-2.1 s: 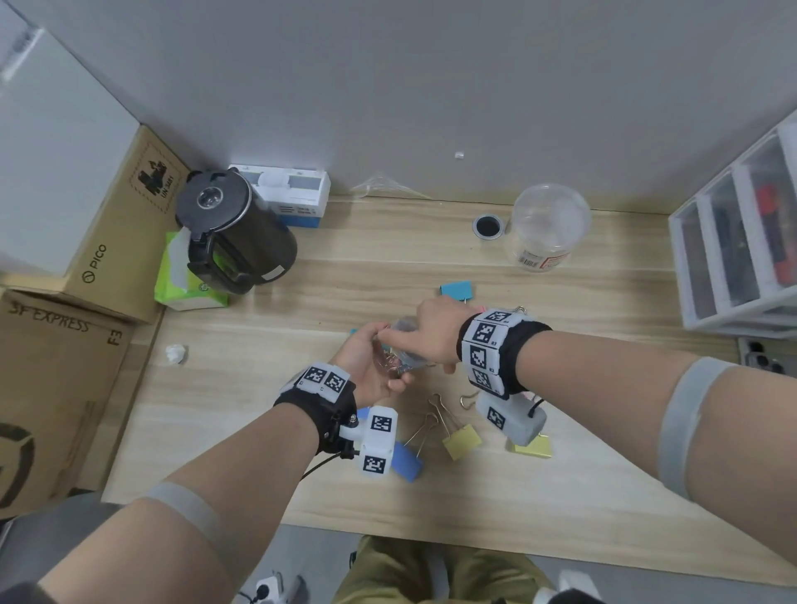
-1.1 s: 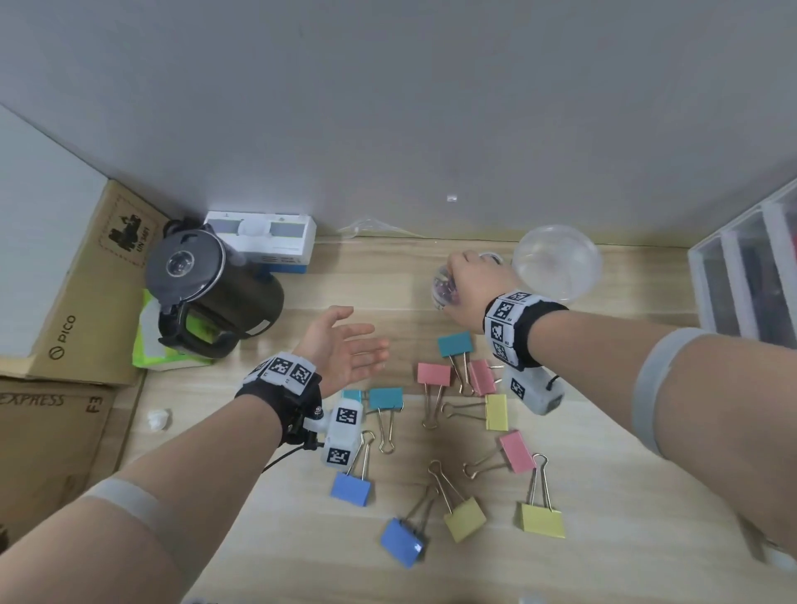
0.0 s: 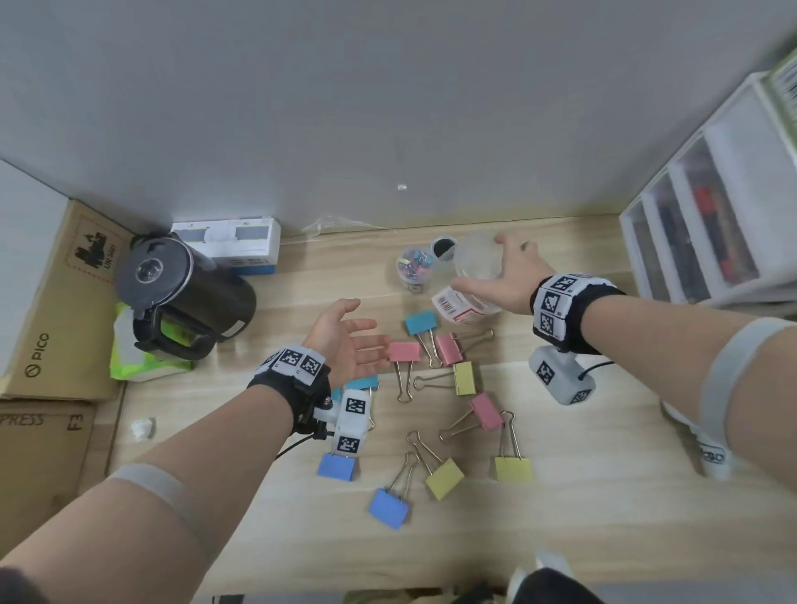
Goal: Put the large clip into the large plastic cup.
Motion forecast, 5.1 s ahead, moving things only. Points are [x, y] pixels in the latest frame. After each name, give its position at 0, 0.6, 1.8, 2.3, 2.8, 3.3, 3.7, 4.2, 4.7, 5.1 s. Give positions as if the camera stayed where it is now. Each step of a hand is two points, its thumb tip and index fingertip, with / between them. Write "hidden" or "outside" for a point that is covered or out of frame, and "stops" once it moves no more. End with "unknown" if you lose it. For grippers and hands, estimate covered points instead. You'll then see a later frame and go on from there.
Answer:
large clear plastic cup with label: [471, 281] [412, 356] [384, 401] [390, 382] [383, 385] [379, 388] [367, 383] [384, 392] [382, 394] [394, 396]
clear round plastic lid: [481, 259] [450, 367] [558, 422] [566, 433] stops
large yellow binder clip: [512, 468] [512, 468] [512, 468] [512, 468] [486, 451] [490, 420] [489, 377] [405, 394] [401, 401] [383, 428]
large pink binder clip: [487, 411] [487, 411] [487, 411] hidden hidden hidden [486, 395] [440, 407] [393, 418] [397, 420]
left hand: [364, 304]/[379, 326] [382, 318]/[410, 345] [350, 386]/[392, 397] [350, 364]/[395, 378] [342, 369]/[385, 383] [337, 369]/[382, 386] [326, 361]/[365, 383] [360, 362]/[399, 386] [360, 368]/[396, 392] [377, 368]/[408, 399]
right hand: [451, 285]/[495, 243] [425, 313]/[439, 317] [544, 395]/[543, 359] [537, 447]/[480, 420] [503, 473]/[481, 434] [500, 429]/[490, 404] [482, 405]/[487, 383] [390, 412]/[419, 400] [415, 426]/[394, 385] [393, 422]/[373, 418]

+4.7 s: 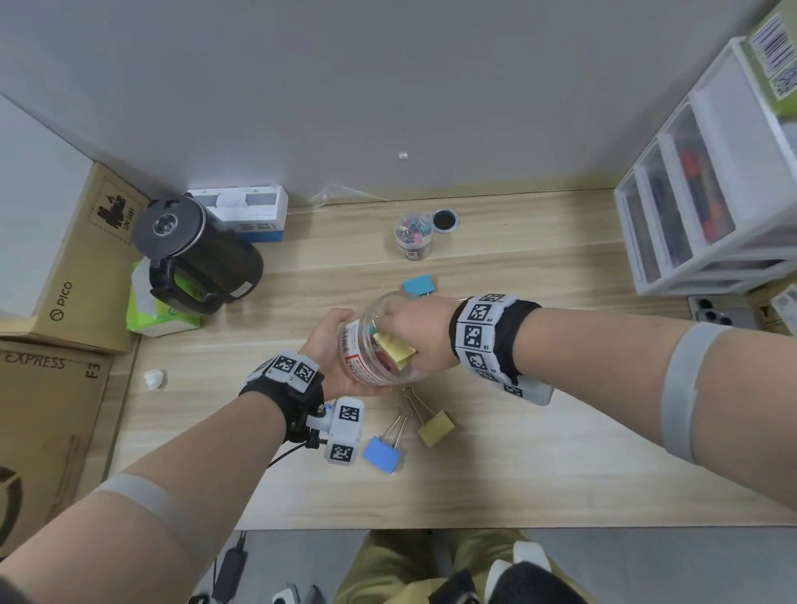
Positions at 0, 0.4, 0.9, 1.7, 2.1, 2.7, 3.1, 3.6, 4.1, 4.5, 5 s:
large clear plastic cup with label: [377, 342] [388, 343] [378, 350] [368, 358] [368, 355] [373, 342] [378, 353] [377, 350] [370, 343] [372, 339] [349, 355]
large yellow binder clip: [395, 347] [377, 370] [368, 372] [359, 378] [358, 374] [366, 364] [380, 371] [380, 369] [381, 367] [382, 365] [351, 381]
large yellow binder clip: [457, 339] [457, 339] [457, 339] [457, 339] [454, 346] [437, 301] [401, 343] [387, 332] [375, 336] [366, 338] [354, 341]
large pink binder clip: [387, 362] [391, 365] [395, 368] [385, 372] [384, 369] [386, 359] [408, 368] [402, 362] [392, 363] [383, 365] [373, 366]
large pink binder clip: [444, 308] [444, 308] [442, 305] [440, 300] [436, 292] [429, 277] [411, 295] [389, 316] [367, 337] [354, 331] [327, 346]
left hand: [357, 316]/[391, 342] [373, 316]/[401, 346] [354, 322]/[380, 348] [345, 329]/[374, 351] [344, 324]/[371, 348] [343, 318]/[370, 344] [357, 317]/[375, 344] [353, 320]/[386, 348] [353, 312]/[387, 345] [355, 312]/[387, 344] [324, 327]/[360, 357]
right hand: [407, 369]/[389, 333] [386, 363]/[368, 361] [412, 298]/[400, 293] [470, 354]/[435, 317] [461, 366]/[447, 332] [432, 331]/[423, 290] [407, 377]/[377, 318] [402, 322]/[387, 292] [366, 365]/[368, 328] [377, 332]/[365, 322] [425, 325]/[421, 317]

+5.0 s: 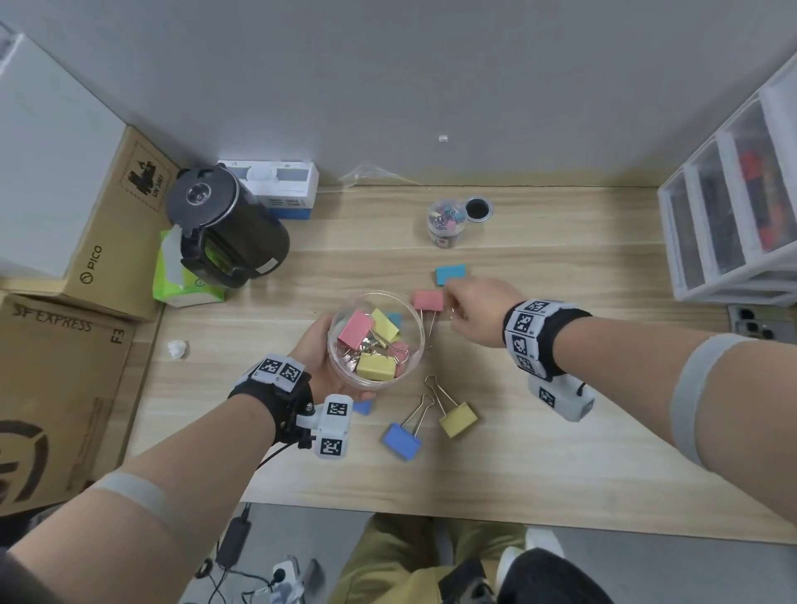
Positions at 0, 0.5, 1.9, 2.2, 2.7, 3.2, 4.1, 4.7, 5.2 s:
large clear plastic cup with label: [376, 340] [369, 359] [387, 341] [377, 342] [341, 350] [333, 350] [330, 354] [346, 318] [353, 324]
large yellow binder clip: [376, 366] [368, 385] [397, 368] [376, 371] [343, 379] [333, 378] [332, 382] [363, 340] [364, 350]
large yellow binder clip: [384, 326] [376, 344] hidden [391, 328] [353, 335] [344, 336] [341, 340] [354, 290] [362, 299]
large yellow binder clip: [457, 420] [454, 424] [370, 357] [354, 354] [317, 362] [309, 359] [306, 366] [331, 324] [334, 334]
large pink binder clip: [398, 352] [390, 370] hidden [404, 359] [366, 364] [358, 362] [352, 368] hidden hidden
large pink binder clip: [356, 329] [348, 348] [373, 323] [363, 324] [327, 334] [319, 334] [316, 339] [336, 299] [340, 307]
large pink binder clip: [428, 299] [428, 299] [428, 299] [428, 299] [428, 299] [428, 299] [427, 299] [361, 291] [378, 326]
large teal binder clip: [451, 274] [451, 274] [451, 274] [451, 274] [451, 274] [454, 293] hidden hidden [373, 288]
left hand: [354, 309]/[386, 343] [348, 334]/[379, 362] [370, 312]/[397, 341] [354, 312]/[385, 343] [315, 323]/[348, 348] [308, 328]/[338, 349] [305, 333]/[335, 353] [320, 301]/[360, 315] [322, 307]/[362, 321]
right hand: [456, 314]/[452, 307] [444, 395]/[443, 381] [404, 334]/[402, 340] [398, 299]/[394, 302] [455, 296]/[458, 267] [453, 307]/[464, 287] [423, 308]/[443, 298] [345, 290]/[383, 302] [361, 305]/[372, 277]

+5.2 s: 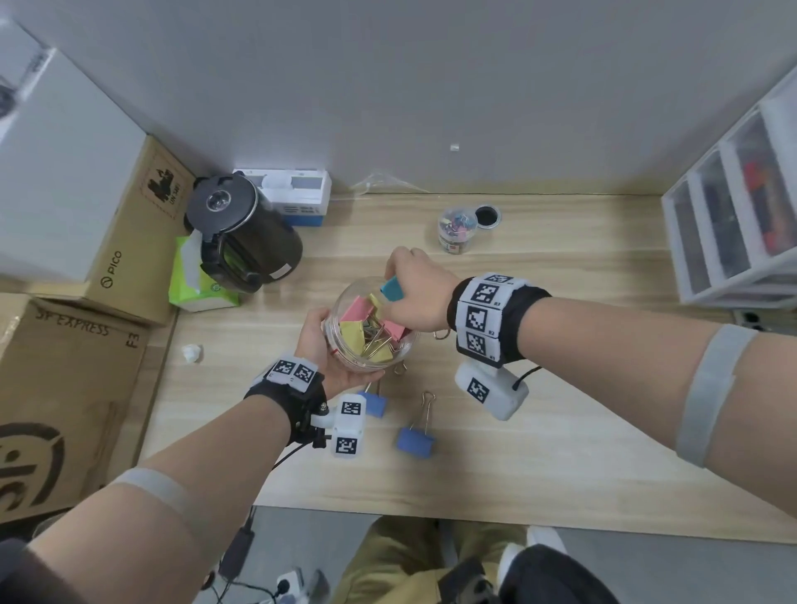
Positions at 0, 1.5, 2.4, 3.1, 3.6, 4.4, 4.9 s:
large clear plastic cup with label: [369, 326] [329, 356] [303, 372] [301, 366] [324, 349] [327, 357] [317, 371]
large yellow binder clip: [380, 352] [342, 386] [315, 402] [312, 393] hidden hidden hidden
large yellow binder clip: [352, 336] [310, 370] [284, 388] [282, 381] hidden hidden hidden
large pink binder clip: [356, 310] [306, 342] [279, 360] [276, 354] [289, 349] [309, 340] hidden
large pink binder clip: [394, 329] [348, 351] [315, 368] [311, 361] hidden hidden hidden
large teal binder clip: [391, 290] [328, 331] [298, 349] [296, 342] [308, 336] [328, 327] [307, 348]
large blue binder clip: [415, 442] [415, 442] [386, 396] [382, 355] [317, 351] [323, 381] [319, 398]
large blue binder clip: [372, 405] [372, 405] [371, 403] [367, 357] [305, 347] [306, 371] [294, 388]
left hand: [339, 310]/[377, 324] [302, 342]/[342, 357] [271, 360]/[314, 370] [267, 354]/[309, 364] [300, 328]/[333, 344] [303, 336]/[338, 355] unknown
right hand: [380, 307]/[390, 280] [404, 315]/[394, 303] [402, 374]/[382, 369] [384, 366]/[387, 353] [331, 347]/[335, 339] [334, 362]/[319, 368] unknown

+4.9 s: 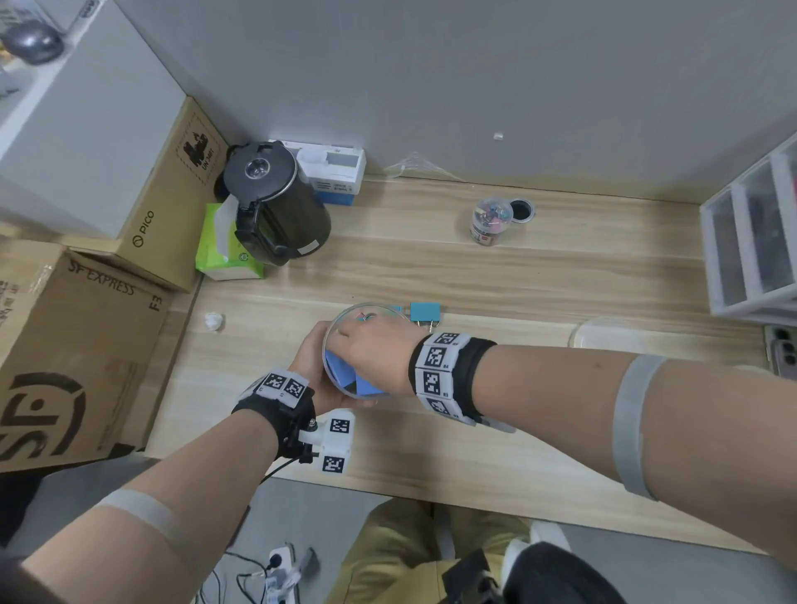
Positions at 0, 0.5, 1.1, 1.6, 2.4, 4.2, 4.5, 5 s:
large clear plastic cup with label: [344, 349] [332, 362] [327, 366] [335, 351] [359, 324] [410, 317] [425, 318] [460, 316]
clear round plastic lid: [610, 334] [610, 334] [610, 334] [610, 334] [610, 334] [610, 334] [610, 334] [573, 342]
large pink binder clip: hidden [355, 356] [349, 360] [355, 345] [378, 317] hidden hidden hidden
large teal binder clip: [337, 325] [315, 344] [310, 349] [319, 334] [341, 310] hidden hidden hidden
large teal binder clip: [425, 311] [423, 314] [422, 317] [407, 315] [415, 271] [439, 309] [447, 315] [479, 315]
large teal binder clip: [395, 310] [395, 310] [395, 310] [389, 322] [381, 253] [396, 304] [413, 305] [453, 299]
large blue binder clip: [347, 374] [339, 388] [332, 389] [340, 371] [366, 342] [427, 341] [440, 342] [476, 338]
large blue binder clip: [317, 364] [303, 378] [299, 382] [307, 365] [335, 337] [389, 336] [404, 335] [438, 330]

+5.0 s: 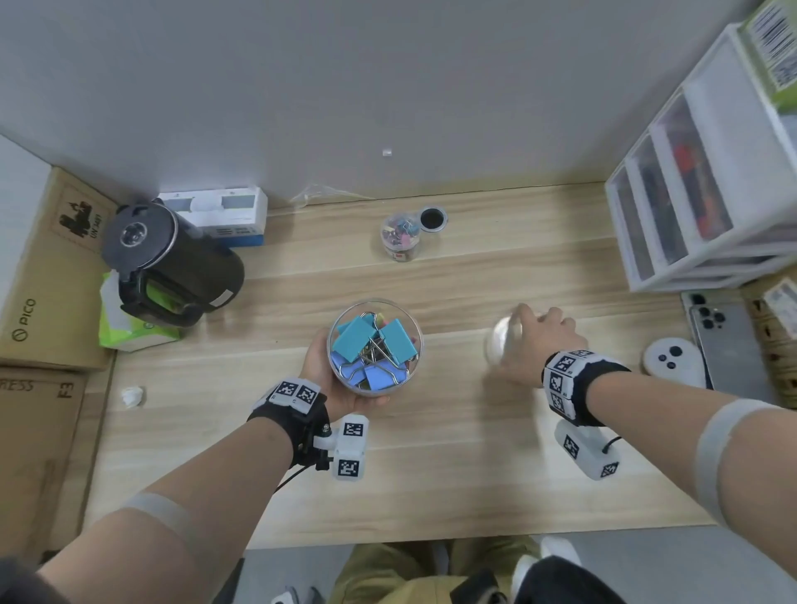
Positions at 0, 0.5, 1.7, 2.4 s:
large clear plastic cup with label: [375, 347] [351, 347] [449, 289] [458, 236]
clear round plastic lid: [508, 341] [355, 342] [455, 285] [465, 231]
left hand: [342, 332]/[383, 346] [330, 319]/[370, 332] [359, 297]/[389, 328] [349, 303]/[372, 327]
right hand: [496, 365]/[519, 317] [361, 391]/[339, 291] [435, 319]/[461, 242] [452, 262]/[457, 189]

